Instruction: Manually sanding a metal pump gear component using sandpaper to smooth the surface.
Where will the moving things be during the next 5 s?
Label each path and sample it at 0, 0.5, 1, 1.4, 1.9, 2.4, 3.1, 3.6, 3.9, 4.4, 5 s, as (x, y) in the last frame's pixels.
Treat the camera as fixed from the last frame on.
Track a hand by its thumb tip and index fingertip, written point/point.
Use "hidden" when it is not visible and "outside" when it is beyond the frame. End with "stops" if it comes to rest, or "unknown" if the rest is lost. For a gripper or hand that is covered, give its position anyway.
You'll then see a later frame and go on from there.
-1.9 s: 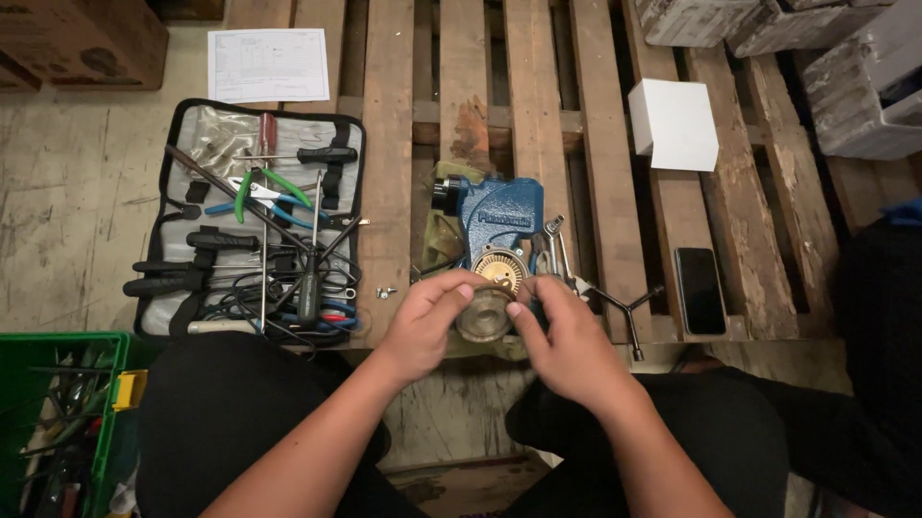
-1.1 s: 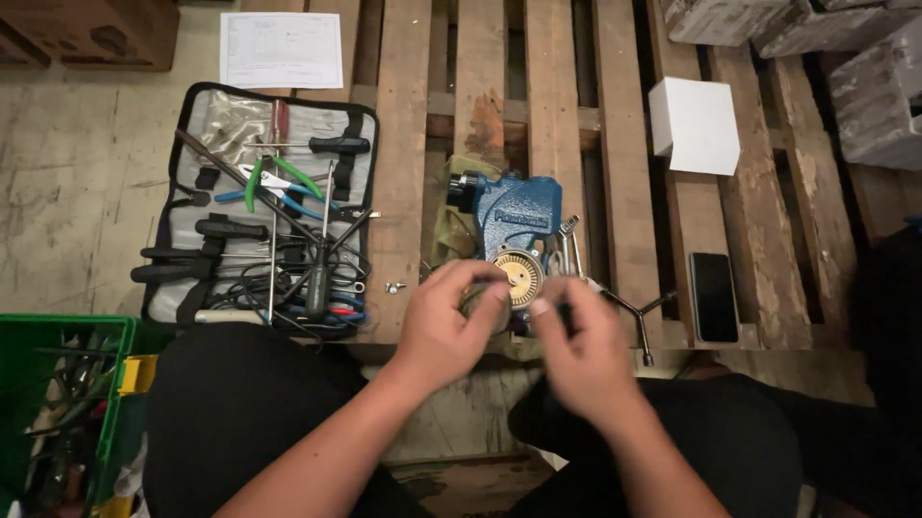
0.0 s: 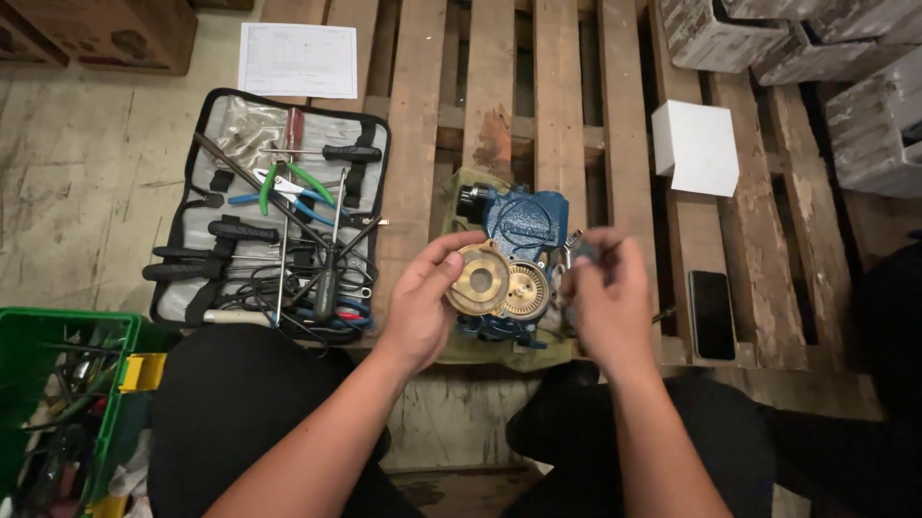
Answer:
round brass pump cover: (477, 281) (480, 308) (470, 300) (453, 299) (435, 279) hidden hidden (447, 289) (455, 290) (468, 292) (460, 288)
blue-gray sandpaper piece: (581, 266) (557, 314) (498, 317) (458, 276) (432, 286) (437, 275) (456, 292) (451, 296) (454, 295) (446, 306) (461, 295)
left hand: (456, 256)/(474, 234) (466, 276)/(491, 254) (453, 266)/(501, 248) (436, 252)/(498, 244) (404, 237)/(476, 224) (417, 242)/(497, 234) (419, 241)/(509, 241) (417, 233)/(514, 239) (432, 248)/(524, 261) (415, 233)/(512, 242) (401, 224)/(496, 225)
right hand: (579, 263)/(581, 241) (552, 277)/(551, 269) (501, 288)/(524, 274) (461, 311)/(463, 274) (422, 362)/(439, 282) (419, 360)/(441, 275) (436, 371)/(460, 290) (435, 376)/(457, 294) (437, 375)/(459, 296) (433, 380)/(452, 300) (461, 337)/(461, 292)

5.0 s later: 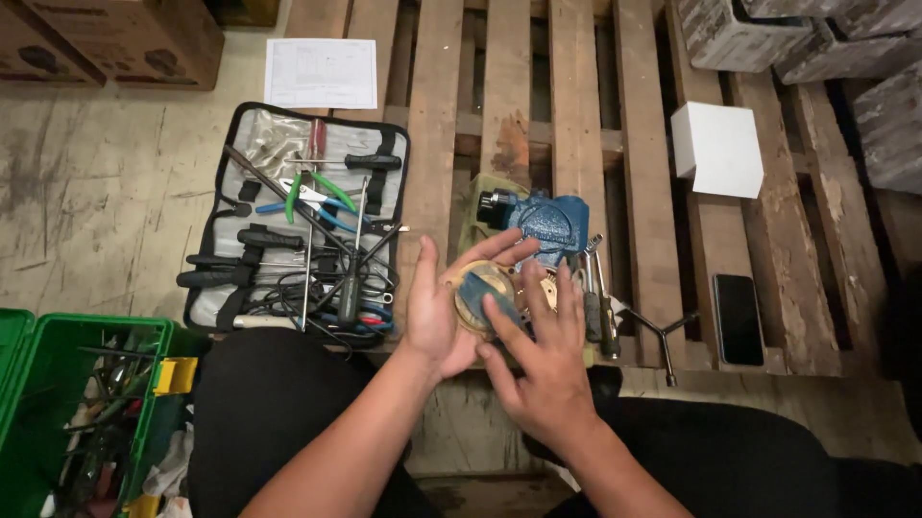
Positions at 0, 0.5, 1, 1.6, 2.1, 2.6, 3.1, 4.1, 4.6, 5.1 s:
round brass pump cover: (484, 296) (497, 306) (484, 309) (482, 318) (481, 320) (480, 307) (484, 322) (476, 318) (477, 312) (481, 333)
blue-gray sandpaper piece: (486, 304) (532, 298) (506, 296) (504, 298) (508, 311) (503, 309) (505, 306) (508, 306) (510, 302) (504, 311)
left hand: (426, 235)/(519, 234) (450, 241)/(536, 253) (445, 243)/(535, 267) (447, 246)/(538, 285) (446, 245)/(536, 286) (442, 238)/(543, 281) (444, 246)/(545, 294) (435, 243)/(528, 291) (430, 239)/(526, 286) (441, 247)/(526, 277)
right hand: (486, 344)/(486, 301) (538, 319)/(540, 299) (493, 349)/(502, 293) (496, 354)/(500, 295) (493, 365)/(500, 302) (494, 370)/(497, 309) (484, 361)/(484, 304) (478, 362)/(482, 302) (484, 361)/(489, 299) (471, 367)/(475, 307)

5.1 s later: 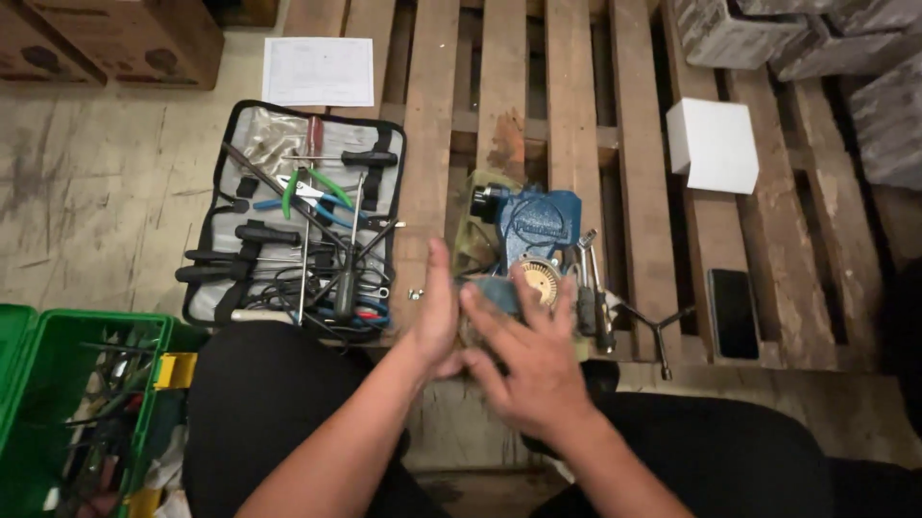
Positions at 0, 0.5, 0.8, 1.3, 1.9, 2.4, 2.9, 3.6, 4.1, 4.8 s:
round brass pump cover: (473, 319) (474, 307) (472, 306) (473, 304) (472, 318) (471, 303) (490, 322) (490, 291) (504, 287) (495, 296)
blue-gray sandpaper piece: (494, 296) (498, 294) (499, 289) (501, 286) (496, 286) (497, 287) (516, 287) (554, 305) (535, 293) (495, 307)
left hand: (432, 233)/(518, 264) (423, 226)/(507, 288) (426, 225)/(524, 275) (427, 225)/(524, 282) (430, 229)/(524, 283) (427, 227)/(515, 277) (452, 234)/(537, 293) (479, 255)/(511, 242) (491, 265)/(524, 247) (475, 261)/(518, 246)
right hand: (461, 352)/(465, 292) (471, 352)/(474, 290) (470, 347)/(475, 286) (476, 350)/(480, 290) (470, 355)/(471, 295) (472, 352)/(476, 296) (518, 313)/(525, 294) (542, 297)/(575, 272) (525, 297)/(534, 277) (496, 325)/(501, 280)

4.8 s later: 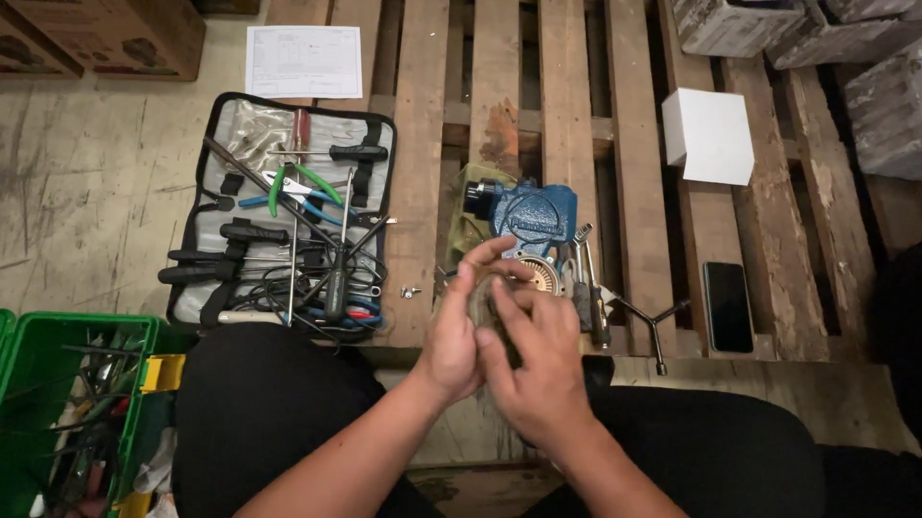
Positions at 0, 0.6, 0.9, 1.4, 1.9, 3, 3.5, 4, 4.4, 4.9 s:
left hand: (468, 264)/(513, 247) (456, 256)/(503, 238) (463, 266)/(505, 241) (457, 263)/(503, 236) (458, 265)/(502, 238) (452, 261)/(498, 232) (454, 253)/(502, 222) (450, 258)/(495, 227) stops
right hand: (491, 330)/(496, 283) (471, 343)/(482, 280) (465, 346)/(483, 285) (459, 349)/(477, 286) (460, 348)/(479, 289) (446, 366)/(465, 302) (451, 361)/(469, 297) (442, 369)/(472, 295) (447, 356)/(470, 288) (443, 367)/(470, 294)

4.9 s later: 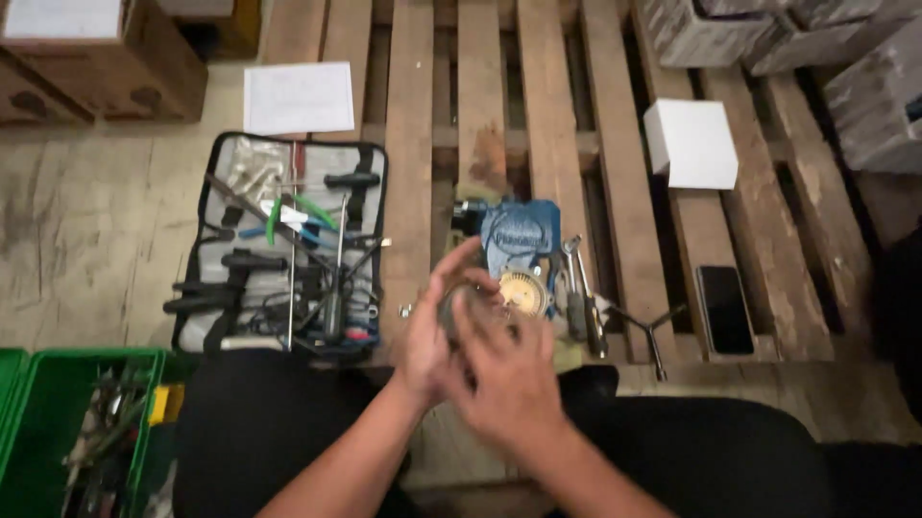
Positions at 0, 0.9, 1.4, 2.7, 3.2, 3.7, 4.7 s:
round brass pump cover: (464, 309) (460, 296) (473, 304) (487, 287) (496, 299) (498, 303) (497, 320)
blue-gray sandpaper piece: hidden (539, 300) (534, 293) (511, 291) (553, 307) (535, 325) (523, 334)
left hand: (437, 272)/(477, 241) (431, 252)/(491, 241) (462, 261)/(497, 262) (488, 283)/(492, 256) (493, 301)/(500, 263) (493, 310)/(509, 269) (485, 284)/(510, 277)
right hand: (434, 378)/(456, 305) (538, 308)/(532, 286) (552, 309)/(543, 264) (530, 306)/(546, 285) (590, 274)/(580, 270) (527, 303)/(545, 283) (515, 307)/(516, 318)

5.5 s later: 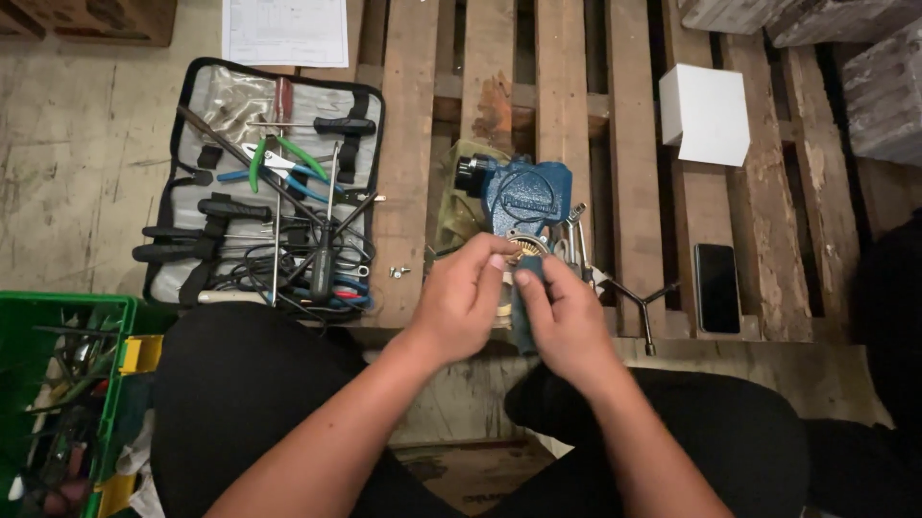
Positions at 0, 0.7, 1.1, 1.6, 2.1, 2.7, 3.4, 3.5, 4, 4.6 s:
round brass pump cover: (504, 292) (502, 295) (504, 292) (501, 299) (498, 300) (500, 300) (500, 273) (497, 268) (506, 265) (508, 270)
blue-gray sandpaper piece: (526, 305) (525, 313) (523, 308) (525, 313) (521, 310) (518, 308) (545, 284) (549, 287) (529, 293) (539, 300)
left hand: (495, 255)/(519, 247) (489, 253)/(514, 249) (492, 253)/(517, 245) (491, 259)/(524, 259) (485, 267)/(522, 264) (482, 255)/(523, 262) (482, 234)/(507, 226) (478, 234)/(499, 217) (501, 250)/(507, 214) (506, 250)/(510, 218)
right hand: (523, 283)/(522, 287) (515, 289)/(512, 276) (517, 282)/(521, 291) (513, 286)/(522, 296) (508, 286)/(520, 299) (505, 284)/(521, 302) (553, 245)/(544, 268) (552, 252)/(542, 256) (537, 257)/(544, 259) (530, 271)/(526, 254)

